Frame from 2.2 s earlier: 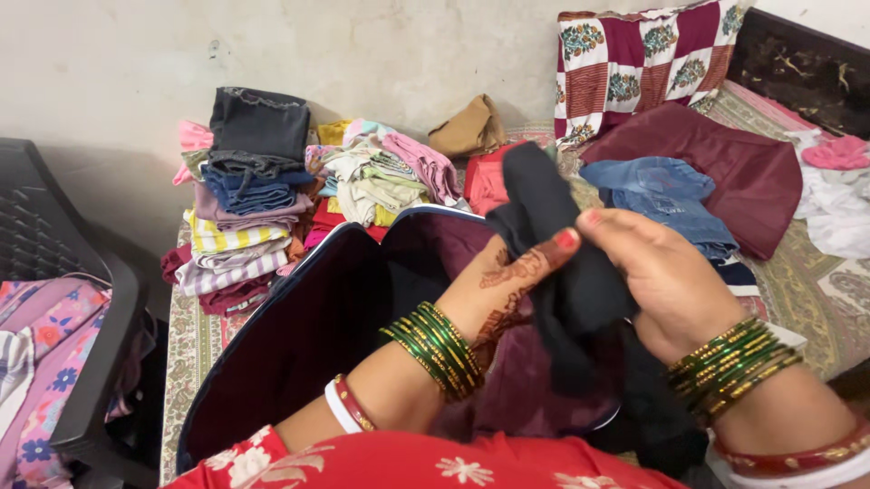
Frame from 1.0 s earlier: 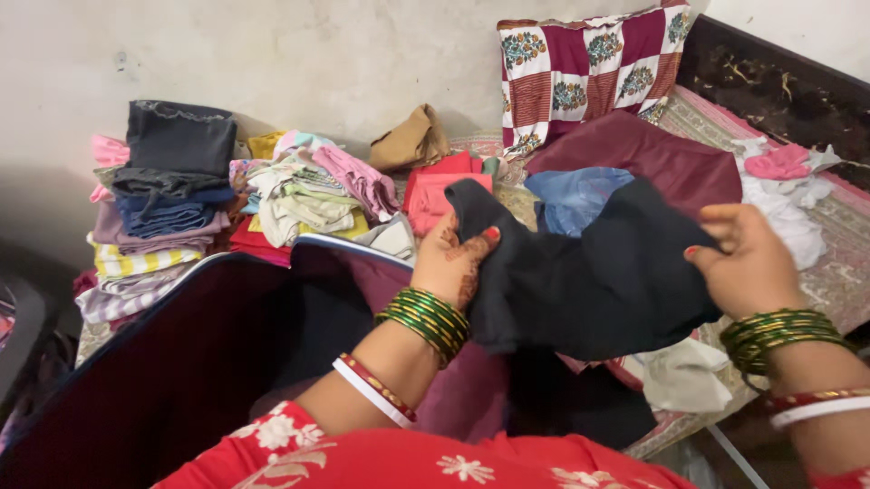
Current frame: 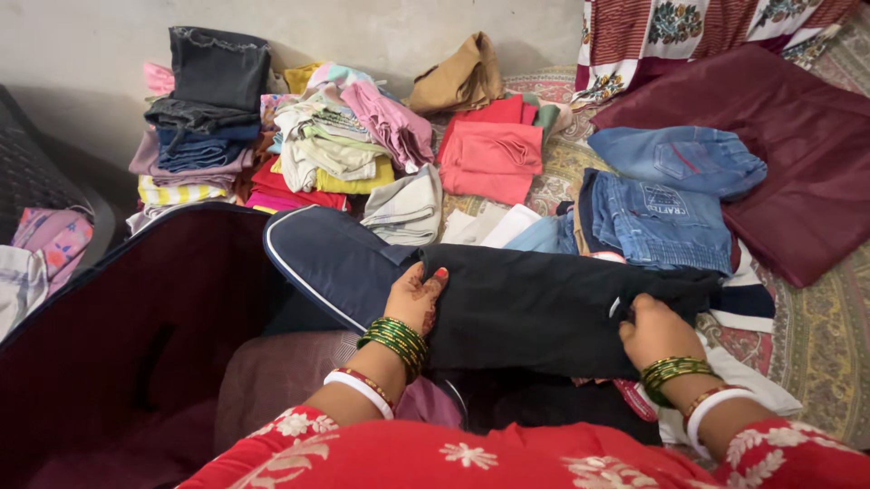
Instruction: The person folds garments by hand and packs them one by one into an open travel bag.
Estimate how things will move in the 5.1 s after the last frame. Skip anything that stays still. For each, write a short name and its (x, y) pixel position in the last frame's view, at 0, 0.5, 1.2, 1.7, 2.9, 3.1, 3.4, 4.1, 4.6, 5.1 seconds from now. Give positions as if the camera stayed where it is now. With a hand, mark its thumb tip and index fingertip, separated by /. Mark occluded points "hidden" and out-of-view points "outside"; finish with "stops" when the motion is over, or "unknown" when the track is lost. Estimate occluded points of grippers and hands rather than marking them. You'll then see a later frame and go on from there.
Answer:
black garment: (551, 312) (555, 312) (552, 314) (528, 318) (592, 251) (593, 246) (594, 253) (593, 255) (593, 242) (595, 242)
left hand: (445, 273)/(447, 267) (451, 274)/(454, 265) (446, 276)/(456, 263) (443, 281)/(452, 269) (483, 246)/(487, 226) (484, 249)/(485, 230) (486, 250)/(485, 225) (457, 257)/(467, 234) (470, 247)/(469, 203) (492, 249)/(477, 196)
right hand: (622, 324)/(640, 308) (608, 338)/(640, 321) (671, 311)/(678, 288) (628, 322)/(645, 298) (712, 209)/(724, 206) (689, 191)/(682, 166) (655, 194)/(641, 180) (707, 202)/(720, 222) (701, 206)/(730, 207) (677, 219)/(691, 223)

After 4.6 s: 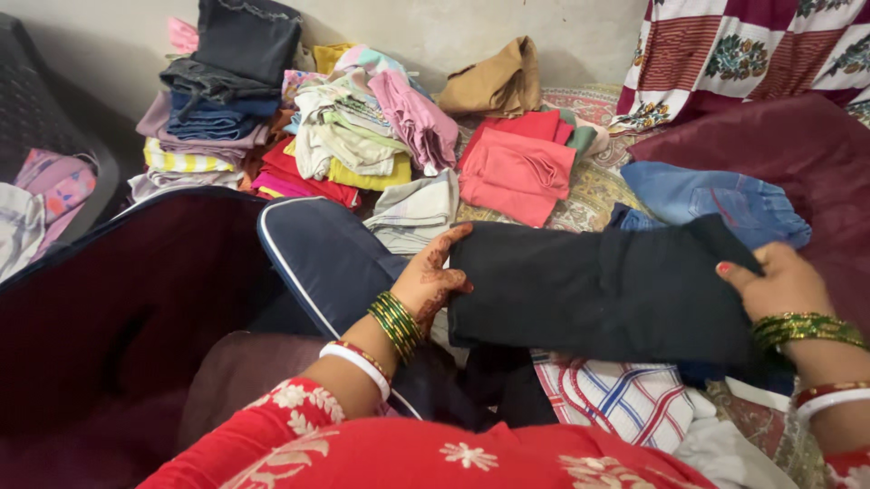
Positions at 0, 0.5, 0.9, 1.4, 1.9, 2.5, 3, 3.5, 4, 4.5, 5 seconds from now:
black garment: (598, 292) (600, 291) (566, 259) (481, 259) (413, 291) (335, 346) (100, 342) (61, 362) (30, 386) (123, 357) (69, 350)
left hand: (464, 279)/(470, 229) (488, 284)/(481, 221) (543, 254)/(537, 185) (474, 240)/(460, 163) (298, 216)/(386, 113) (241, 236)/(294, 240) (33, 257)/outside (15, 299)/outside outside (38, 240)/(54, 191) outside
right hand: (721, 270)/(751, 276) (693, 280)/(706, 284) (566, 258)/(588, 201) (500, 297)/(488, 224) (551, 328)/(450, 283) (367, 407)/(381, 299) (200, 404)/(207, 255) (160, 420)/(167, 371) (168, 415)/(209, 385) (205, 378)/(255, 375) (134, 359)/(193, 302)

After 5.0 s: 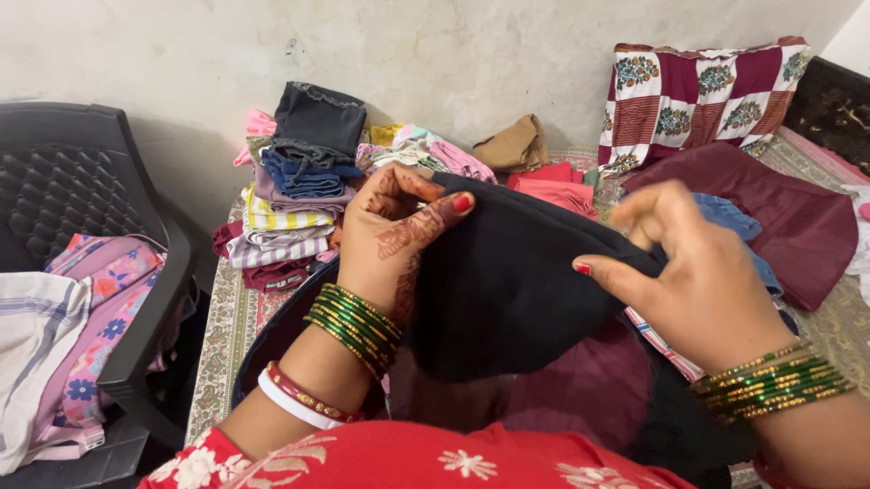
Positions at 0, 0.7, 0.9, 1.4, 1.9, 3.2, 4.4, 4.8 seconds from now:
black garment: (517, 278) (532, 328) (533, 320) (544, 311) (560, 305) (467, 347) (450, 319) (455, 309)
left hand: (461, 208)/(431, 197) (521, 255)/(505, 201) (476, 224)/(490, 204) (524, 260)/(529, 249) (484, 281)/(497, 269) (423, 344)/(430, 320) (413, 329)/(388, 296) (444, 338)/(438, 295)
right hand: (585, 266)/(629, 223) (522, 292)/(522, 273) (530, 289)/(514, 237) (556, 291)/(552, 245) (565, 279)/(550, 243) (511, 350)/(500, 328) (481, 316)/(492, 291) (475, 330)/(474, 296)

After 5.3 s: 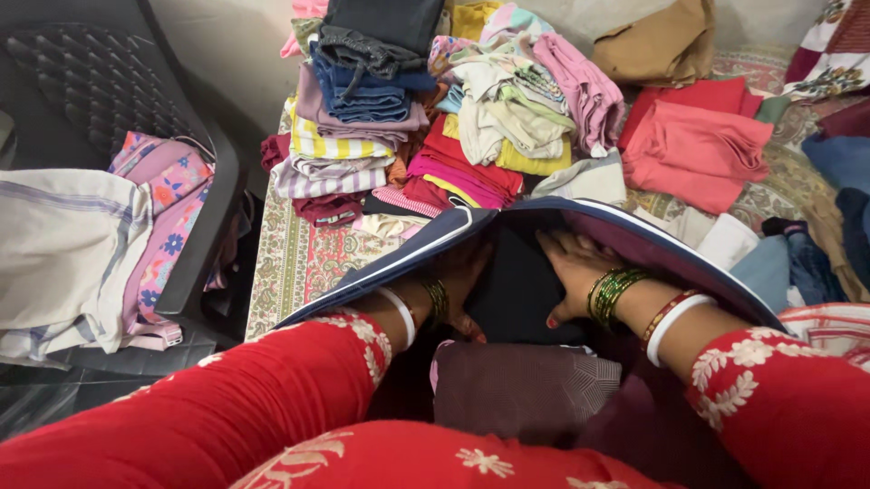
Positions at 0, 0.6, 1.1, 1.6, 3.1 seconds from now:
black garment: (517, 285) (515, 282) (512, 287) (509, 288) (535, 290)
left hand: (479, 342)/(491, 240) (477, 340)/(488, 234) (467, 344)/(487, 240) (470, 341)/(478, 236) (803, 271)/(795, 230)
right hand: (554, 328)/(540, 231) (559, 334)/(538, 239) (566, 337)/(537, 231) (560, 334)/(550, 249) (774, 336)/(775, 324)

